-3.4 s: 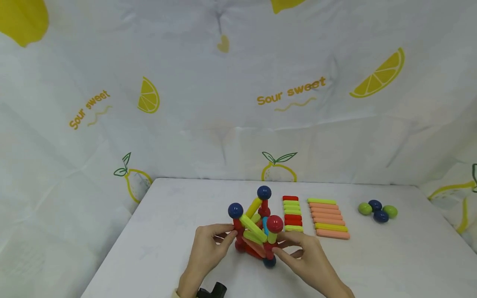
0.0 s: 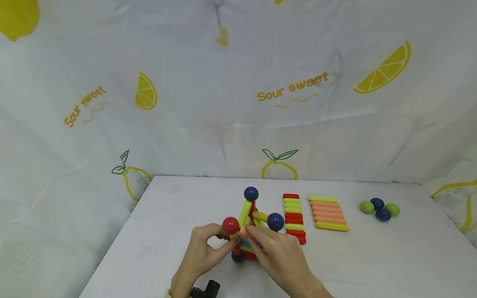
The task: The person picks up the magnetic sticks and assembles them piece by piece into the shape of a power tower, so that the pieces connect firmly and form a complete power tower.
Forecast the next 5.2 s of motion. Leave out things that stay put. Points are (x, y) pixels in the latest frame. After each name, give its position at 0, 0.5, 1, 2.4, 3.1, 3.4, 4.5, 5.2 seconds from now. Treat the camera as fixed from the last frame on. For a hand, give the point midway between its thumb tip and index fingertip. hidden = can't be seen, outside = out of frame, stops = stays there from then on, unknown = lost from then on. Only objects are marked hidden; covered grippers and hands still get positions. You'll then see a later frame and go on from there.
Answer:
short red magnetic stick: (300, 241) (298, 240) (296, 240) (294, 202) (258, 222) (254, 224) (254, 224) (236, 213)
left hand: (243, 238) (244, 238) (246, 240) (246, 239) (245, 239) (246, 239) (244, 238) (247, 229)
right hand: (250, 238) (270, 238) (300, 242) (293, 211) (261, 227) (256, 230) (259, 229) (252, 238)

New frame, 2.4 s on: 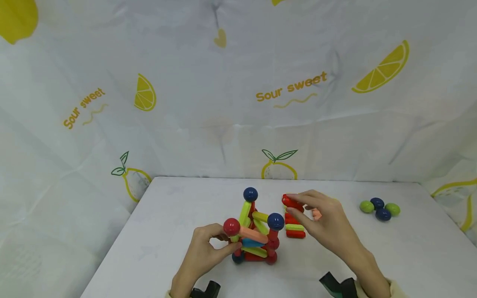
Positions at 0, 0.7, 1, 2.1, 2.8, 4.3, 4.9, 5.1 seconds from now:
short red magnetic stick: (293, 203) (257, 223) (254, 225) (253, 225) (235, 214) stops
short red magnetic stick: (296, 234) (296, 234) (296, 234) (296, 234) (296, 234) (292, 229) (260, 220) (256, 224)
left hand: (245, 240) (245, 239) (245, 240) (243, 239) (246, 229) (256, 231) stops
right hand: (292, 211) (260, 228) (255, 230) (258, 229) (251, 239) (292, 232) (264, 226) (261, 229)

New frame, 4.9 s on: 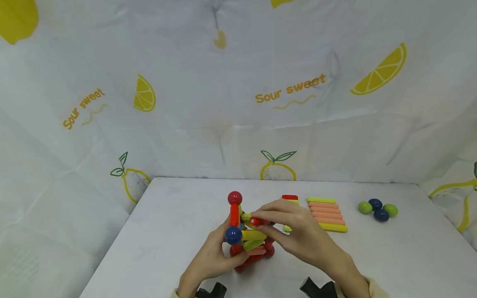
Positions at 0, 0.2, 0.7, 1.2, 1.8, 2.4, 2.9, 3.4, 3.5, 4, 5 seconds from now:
short red magnetic stick: (259, 221) (255, 225) (251, 226) (249, 226) (243, 216) stops
short lime magnetic stick: (288, 228) (288, 228) (288, 228) (288, 228) (288, 228) (288, 228) (288, 228) (288, 228) (288, 228) (291, 230) (280, 210)
left hand: (256, 235) (256, 235) (255, 234) (255, 235) (243, 231) (233, 228) (256, 233) (263, 236) stops
right hand: (263, 226) (260, 230) (251, 238) (256, 231) (271, 227) (258, 240) (248, 246) (292, 212) (293, 222) (293, 235) (279, 217)

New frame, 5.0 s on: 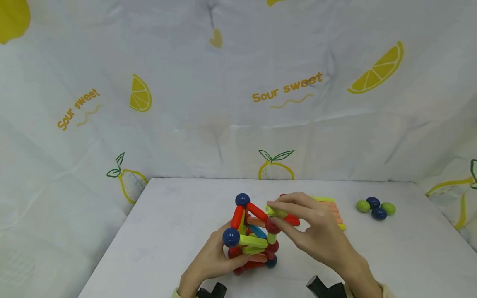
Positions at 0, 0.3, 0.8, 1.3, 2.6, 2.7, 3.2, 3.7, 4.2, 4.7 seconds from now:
short lime magnetic stick: (276, 212) (257, 227) (248, 232) (259, 236) stops
short red magnetic stick: (293, 222) (293, 222) (293, 222) (293, 222) (277, 188) (272, 184) (258, 188) stops
short red magnetic stick: (291, 217) (291, 217) (291, 217) (291, 217) (291, 217) (291, 217) (291, 217) (291, 217) (289, 218) (288, 207)
left hand: (260, 237) (259, 237) (258, 240) (260, 239) (269, 246) (268, 246) (267, 248) (264, 243) (250, 233) (253, 230)
right hand: (276, 217) (260, 233) (250, 240) (283, 203) (280, 191) (276, 188) (262, 191) (284, 194) (292, 222) (290, 208)

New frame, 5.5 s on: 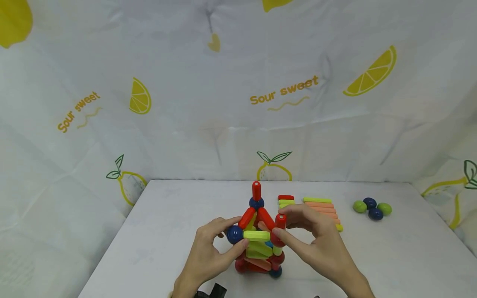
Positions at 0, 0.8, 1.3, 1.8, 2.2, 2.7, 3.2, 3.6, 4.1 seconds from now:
short red magnetic stick: (280, 223) (281, 213) (261, 193) stops
short lime magnetic stick: (286, 212) (286, 212) (286, 212) (286, 212) (286, 217) (285, 225) (282, 203) (283, 212) (279, 228)
left hand: (251, 230) (254, 250) (238, 222) (245, 229) (245, 231) stops
right hand: (281, 224) (284, 219) (279, 208) (290, 206) (292, 221) (288, 228) (287, 205) (285, 214) (282, 231)

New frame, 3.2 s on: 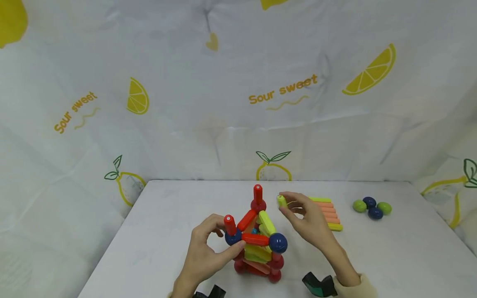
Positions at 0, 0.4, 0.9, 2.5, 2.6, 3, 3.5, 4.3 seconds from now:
short lime magnetic stick: (282, 203) (282, 212) (278, 229) stops
green magnetic ball: (359, 206) (359, 206) (359, 206) (351, 207) (346, 199) (305, 171) (259, 175) (256, 179)
right hand: (286, 205) (285, 215) (282, 232) (354, 206) (349, 199) (310, 174) (263, 181) (315, 170)

